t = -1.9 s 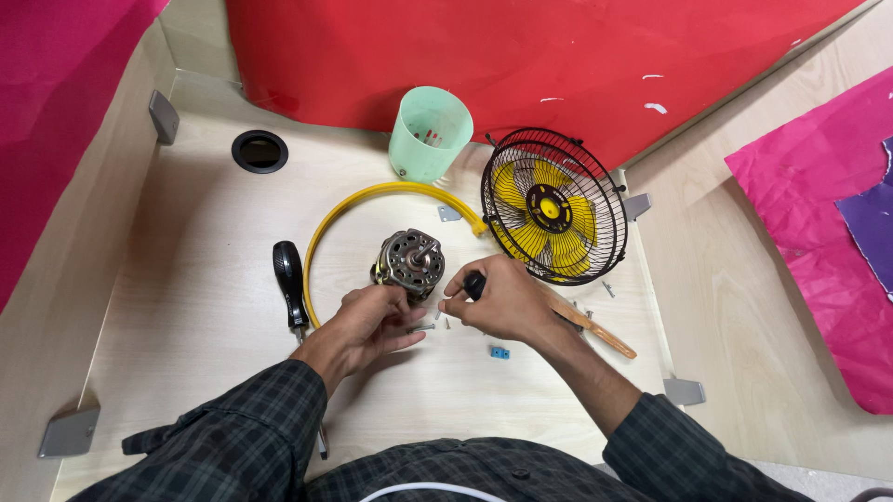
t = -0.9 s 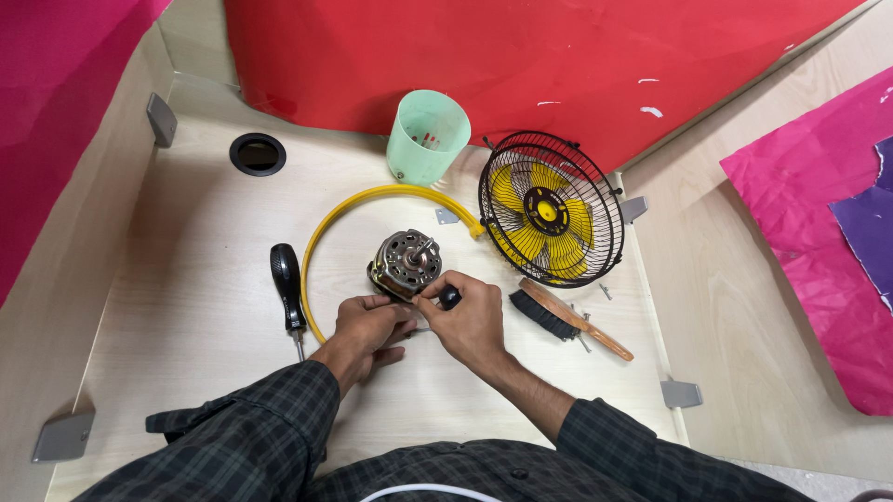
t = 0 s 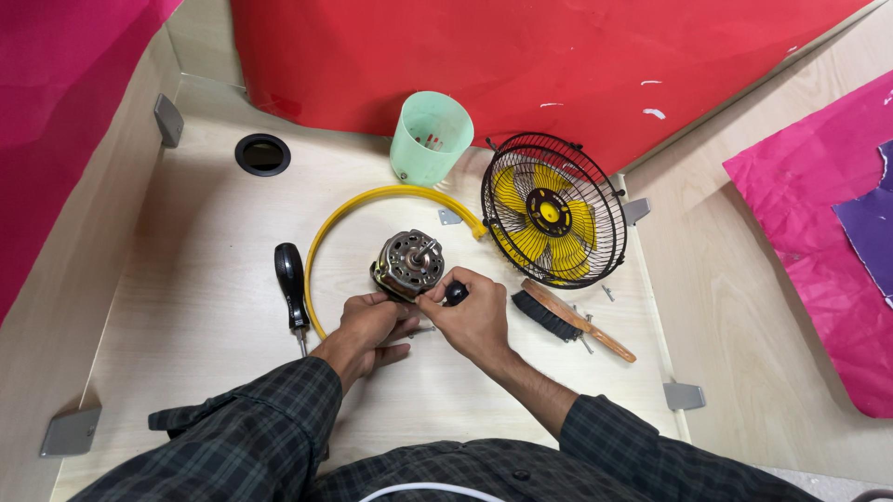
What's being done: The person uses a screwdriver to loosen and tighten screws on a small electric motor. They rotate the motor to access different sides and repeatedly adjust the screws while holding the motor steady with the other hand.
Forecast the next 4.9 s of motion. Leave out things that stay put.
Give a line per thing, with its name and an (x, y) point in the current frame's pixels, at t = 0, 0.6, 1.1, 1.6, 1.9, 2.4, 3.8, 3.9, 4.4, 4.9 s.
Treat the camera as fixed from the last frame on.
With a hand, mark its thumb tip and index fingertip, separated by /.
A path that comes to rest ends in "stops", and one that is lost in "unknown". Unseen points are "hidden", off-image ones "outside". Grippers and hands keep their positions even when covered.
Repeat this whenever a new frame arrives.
black-handled Phillips screwdriver: (456, 294) (474, 277) (464, 283) (454, 286) (468, 271) (476, 265) (465, 268) (461, 267) (453, 262) (462, 259)
left hand: (408, 312)/(413, 308) (425, 299)/(372, 293) (415, 304)/(372, 286) (418, 304)/(375, 287) (418, 306)/(372, 289) (414, 305)/(374, 286) stops
right hand: (424, 296)/(440, 302) (435, 264)/(461, 281) (468, 257)/(479, 246) (459, 259)/(475, 244) (478, 247)/(499, 228) (492, 236)/(512, 220) (466, 235)/(490, 222) (456, 246)/(499, 221) (459, 253)/(482, 202) (476, 245)/(502, 204)

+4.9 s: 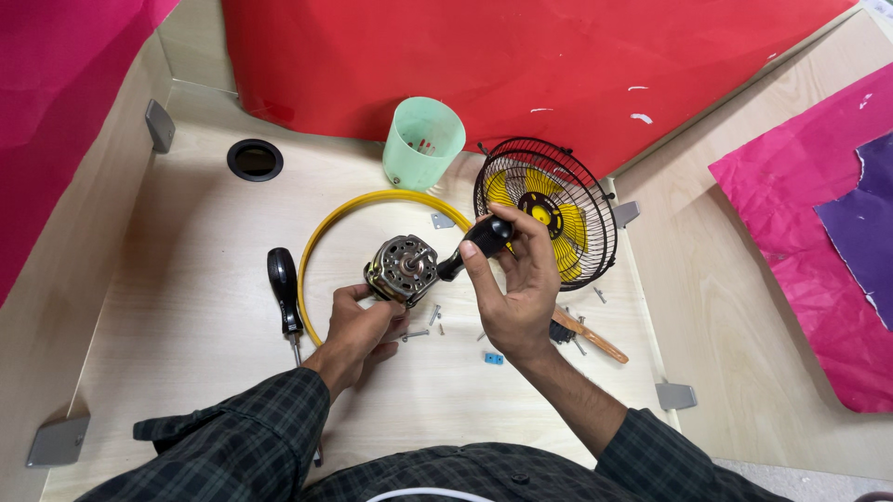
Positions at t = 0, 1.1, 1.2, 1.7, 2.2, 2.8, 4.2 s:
black-handled Phillips screwdriver: (453, 264) (453, 262) (451, 265) (447, 266) (450, 265) (452, 266) (493, 258)
right hand: (467, 250)/(494, 208) (477, 250)/(490, 204) (458, 256)/(483, 212) (454, 256)/(474, 220) (449, 251)/(477, 237) (449, 243)/(493, 251) (512, 226)/(523, 201)

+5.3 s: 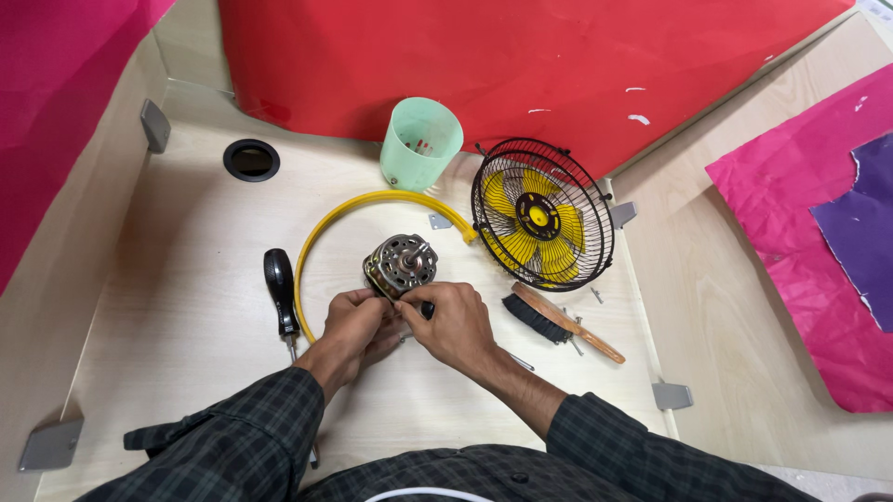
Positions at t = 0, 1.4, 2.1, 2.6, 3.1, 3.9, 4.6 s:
small metal electric motor: (400, 266) (401, 261) (404, 248) (404, 252) stops
black-handled Phillips screwdriver: (430, 311) (453, 298) (474, 343) (472, 349) (465, 352) (458, 356) (469, 332)
left hand: (391, 307)/(400, 303) (419, 264)/(364, 263) (427, 252)/(391, 236) (421, 264)/(387, 254) (401, 270)/(379, 277) (401, 276)/(392, 290) (399, 282)/(394, 292)
right hand: (403, 308)/(403, 303) (419, 297)/(417, 301) (426, 271)/(421, 279) (429, 267)/(419, 275) (421, 268)/(416, 280) (421, 272)/(417, 282) (486, 252)/(499, 271)

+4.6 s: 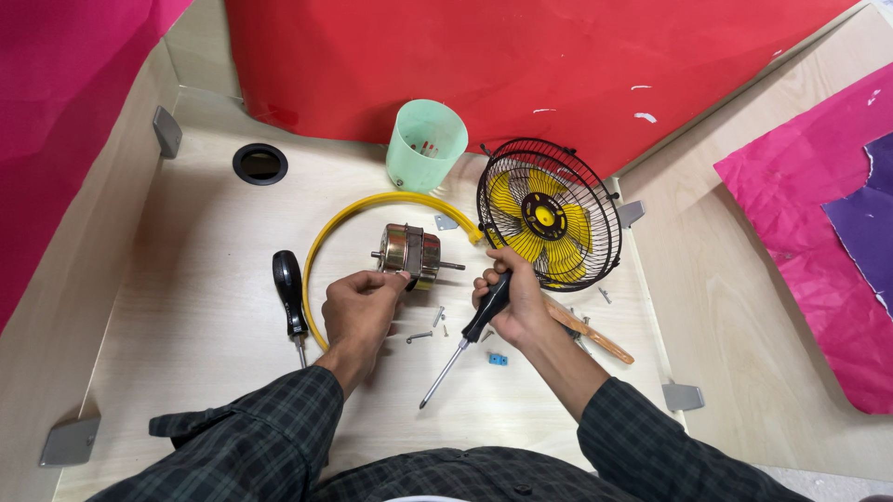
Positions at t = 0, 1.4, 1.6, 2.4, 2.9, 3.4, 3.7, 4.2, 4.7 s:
black-handled Phillips screwdriver: (474, 329) (507, 289) (505, 289) (506, 288) (504, 283) (503, 284) (503, 280) stops
right hand: (491, 250)/(504, 268) (556, 286)/(548, 287) (557, 285)/(550, 285) (555, 282)/(554, 284) (553, 275)/(551, 279) (552, 269)/(545, 275) (539, 274)/(558, 274) (537, 268)/(555, 275) (541, 266)/(556, 275)

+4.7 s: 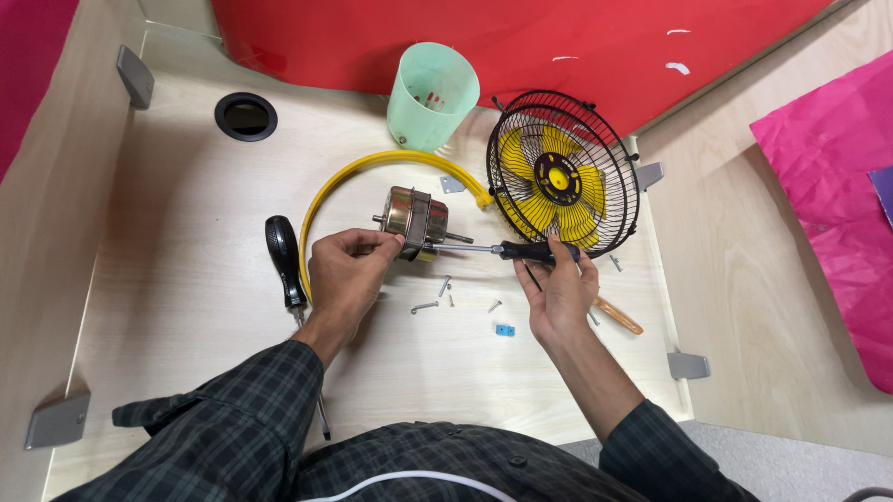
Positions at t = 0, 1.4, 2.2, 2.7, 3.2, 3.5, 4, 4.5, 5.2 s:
black-handled Phillips screwdriver: (508, 250) (503, 251) (496, 254) (493, 251) (493, 252) (490, 251) (501, 254) stops
right hand: (551, 240)/(567, 250) (552, 242)/(565, 244) (543, 245)/(537, 248) (540, 243)/(535, 249) (541, 242)/(538, 250) (534, 243)/(543, 248) (543, 244)/(561, 245) stops

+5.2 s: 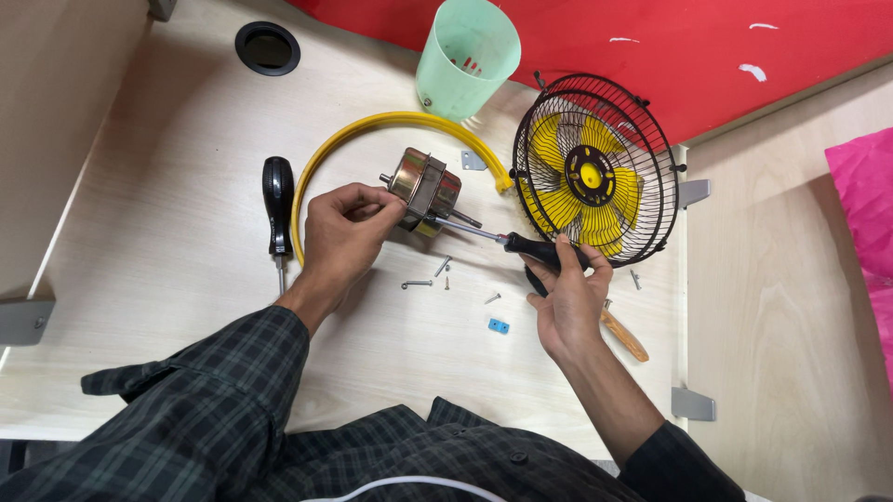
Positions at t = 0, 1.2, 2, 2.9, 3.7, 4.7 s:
black-handled Phillips screwdriver: (512, 243) (519, 238) (519, 239) (519, 231) (527, 223) (524, 269)
right hand: (559, 242)/(579, 247) (569, 238)/(592, 250) (563, 236)/(568, 240) (572, 232)/(585, 230) (594, 220)/(613, 220) (559, 187)/(560, 199)

